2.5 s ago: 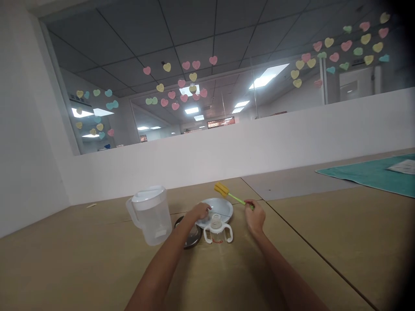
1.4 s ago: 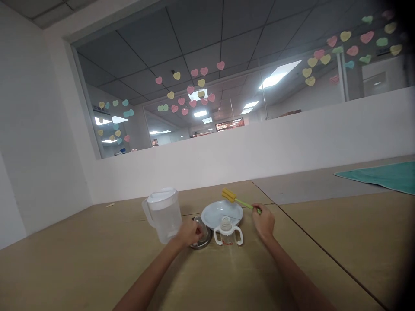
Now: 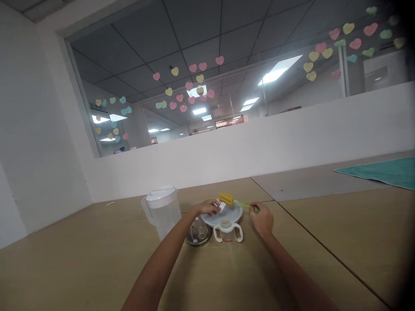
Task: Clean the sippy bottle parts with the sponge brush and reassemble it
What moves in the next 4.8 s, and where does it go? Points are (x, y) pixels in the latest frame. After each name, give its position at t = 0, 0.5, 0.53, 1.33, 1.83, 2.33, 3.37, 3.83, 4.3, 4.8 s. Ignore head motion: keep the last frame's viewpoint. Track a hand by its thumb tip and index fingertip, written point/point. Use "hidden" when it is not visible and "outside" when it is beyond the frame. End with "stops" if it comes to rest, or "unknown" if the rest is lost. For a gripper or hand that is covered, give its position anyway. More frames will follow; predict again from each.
yellow sponge brush with green handle: (237, 203) (241, 202) (241, 202) (238, 205) (237, 209) (234, 212) (232, 214) (224, 216) (220, 224) (220, 224)
clear nipple with weighted straw: (196, 232) (196, 232) (196, 232) (196, 232) (196, 232) (196, 232) (192, 223) (194, 204) (201, 216) (199, 221)
white screw collar ring: (221, 206) (220, 209) (220, 210) (204, 222) (205, 232) (203, 234) (203, 234) (203, 234) hidden hidden
thin wire straw brush: hidden hidden hidden hidden hidden hidden hidden hidden (219, 206) (242, 191)
left hand: (220, 210)/(221, 208) (219, 215)/(219, 212) (219, 215)/(219, 213) (204, 229)/(202, 221) (204, 235)/(203, 226) unknown
right hand: (254, 207)/(250, 205) (257, 207)/(254, 205) (257, 207)/(254, 205) (254, 208)/(251, 207) (248, 209)/(243, 208) (239, 209)/(240, 213) (234, 214)/(233, 217) (231, 213)/(229, 215) (216, 205)/(216, 209) (239, 190)/(234, 200)

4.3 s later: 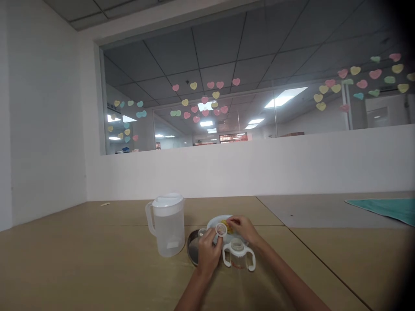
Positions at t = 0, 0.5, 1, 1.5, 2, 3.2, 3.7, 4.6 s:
yellow sponge brush with green handle: (232, 232) (232, 232) (232, 232) (232, 232) (232, 232) (232, 232) (232, 232) (251, 231)
clear nipple with weighted straw: (221, 230) (219, 235) (222, 236) (222, 235) (223, 235) (225, 236) (224, 233) (209, 222)
thin wire straw brush: (229, 222) (263, 209) (255, 242) (243, 239) (241, 239) (237, 237) (230, 233) (209, 204)
left hand: (219, 233)/(224, 233) (218, 237)/(224, 236) (221, 237)/(225, 235) (221, 237)/(226, 235) (222, 238)/(226, 235) (224, 240)/(228, 236) (222, 238)/(225, 233) (209, 229)/(211, 227)
right hand: (227, 220)/(226, 224) (261, 207)/(252, 217) (261, 240)/(252, 248) (257, 241)/(249, 249) (255, 240)/(248, 249) (242, 234)/(239, 244) (235, 229)/(233, 239) (264, 237)/(260, 237)

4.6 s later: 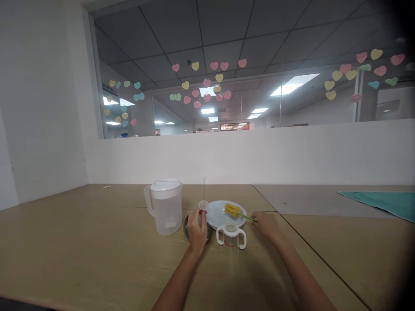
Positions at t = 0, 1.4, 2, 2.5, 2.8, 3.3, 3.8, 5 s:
clear nipple with weighted straw: (204, 206) (218, 216) (220, 218) (223, 219) (225, 218) (228, 219) (227, 219) (220, 219)
thin wire straw brush: (204, 190) (223, 213) (228, 215) (234, 214) (241, 212) (251, 212) (248, 209) (258, 205)
left hand: (203, 213)/(205, 211) (215, 218)/(218, 216) (215, 221)/(219, 217) (218, 222)/(222, 218) (218, 223)/(222, 219) (220, 225)/(224, 220) (219, 224)/(224, 219) (215, 222)/(219, 215)
right hand: (255, 221)/(251, 221) (224, 213)/(218, 214) (230, 213)/(225, 215) (237, 211)/(230, 208) (244, 208)/(239, 209) (255, 207)/(248, 211) (258, 202)/(250, 206) (273, 197)/(264, 199)

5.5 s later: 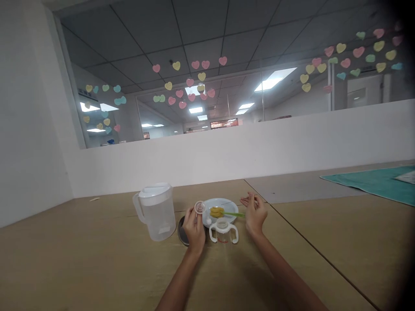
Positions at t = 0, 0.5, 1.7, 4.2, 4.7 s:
clear nipple with weighted straw: (200, 208) (207, 199) (217, 197) (221, 222) (221, 222)
white screw collar ring: hidden hidden (199, 233) (195, 230) (188, 219)
thin wire straw brush: (241, 204) (235, 206) (231, 209) hidden hidden
left hand: (199, 211)/(201, 205) (206, 203)/(209, 200) (217, 198)/(219, 201) (191, 221)/(191, 225) (186, 216)/(186, 216)
right hand: (251, 194)/(247, 197) (241, 198)/(239, 199) (232, 208)/(230, 209) unknown

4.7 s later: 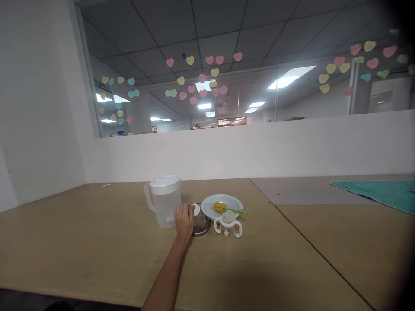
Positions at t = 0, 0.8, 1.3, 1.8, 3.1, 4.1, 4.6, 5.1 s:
clear sippy bottle with white handles: (228, 225) (228, 225) hidden hidden (223, 227) stops
clear nipple with weighted straw: (228, 216) (228, 216) (228, 216) (228, 216) (228, 216) (227, 210) (223, 209) (222, 209)
white screw collar ring: (195, 209) (208, 212) (214, 219) (219, 216) (226, 218) (225, 219) (221, 218) (222, 217)
left hand: (193, 207)/(192, 207) (202, 214)/(203, 210) (205, 214)/(208, 214) (210, 221)/(213, 220) (229, 231)/(225, 211) (225, 231)/(220, 212) (223, 226)/(221, 210) (223, 229)/(219, 209)

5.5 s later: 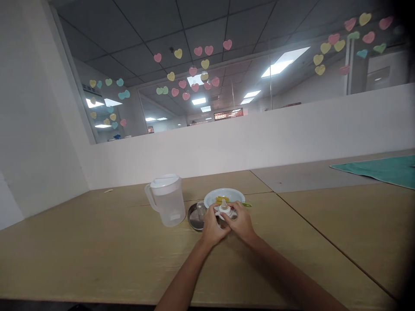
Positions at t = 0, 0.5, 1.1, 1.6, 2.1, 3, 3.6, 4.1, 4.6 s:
yellow sponge brush with green handle: (233, 203) (233, 203) (233, 203) (233, 203) (233, 203) (234, 203) (237, 184) (247, 207) (250, 210)
clear dome cap: (201, 211) (201, 211) (200, 212) (221, 206) (223, 207) (222, 205) (223, 207) stops
left hand: (227, 224)/(219, 205) (196, 206)/(190, 197) (202, 209)/(197, 201) (221, 213)/(224, 208) (221, 216)/(219, 200) (225, 218)/(221, 202) (227, 217)/(220, 201) (229, 221)/(213, 199) (229, 223)/(222, 204)
right hand: (224, 212)/(225, 207) (222, 214)/(223, 203) (222, 216)/(223, 204) (225, 214)/(225, 200) (224, 214)/(225, 206) (236, 205)/(233, 201) (251, 194)/(251, 194) (252, 201)/(252, 208) (225, 213)/(225, 201)

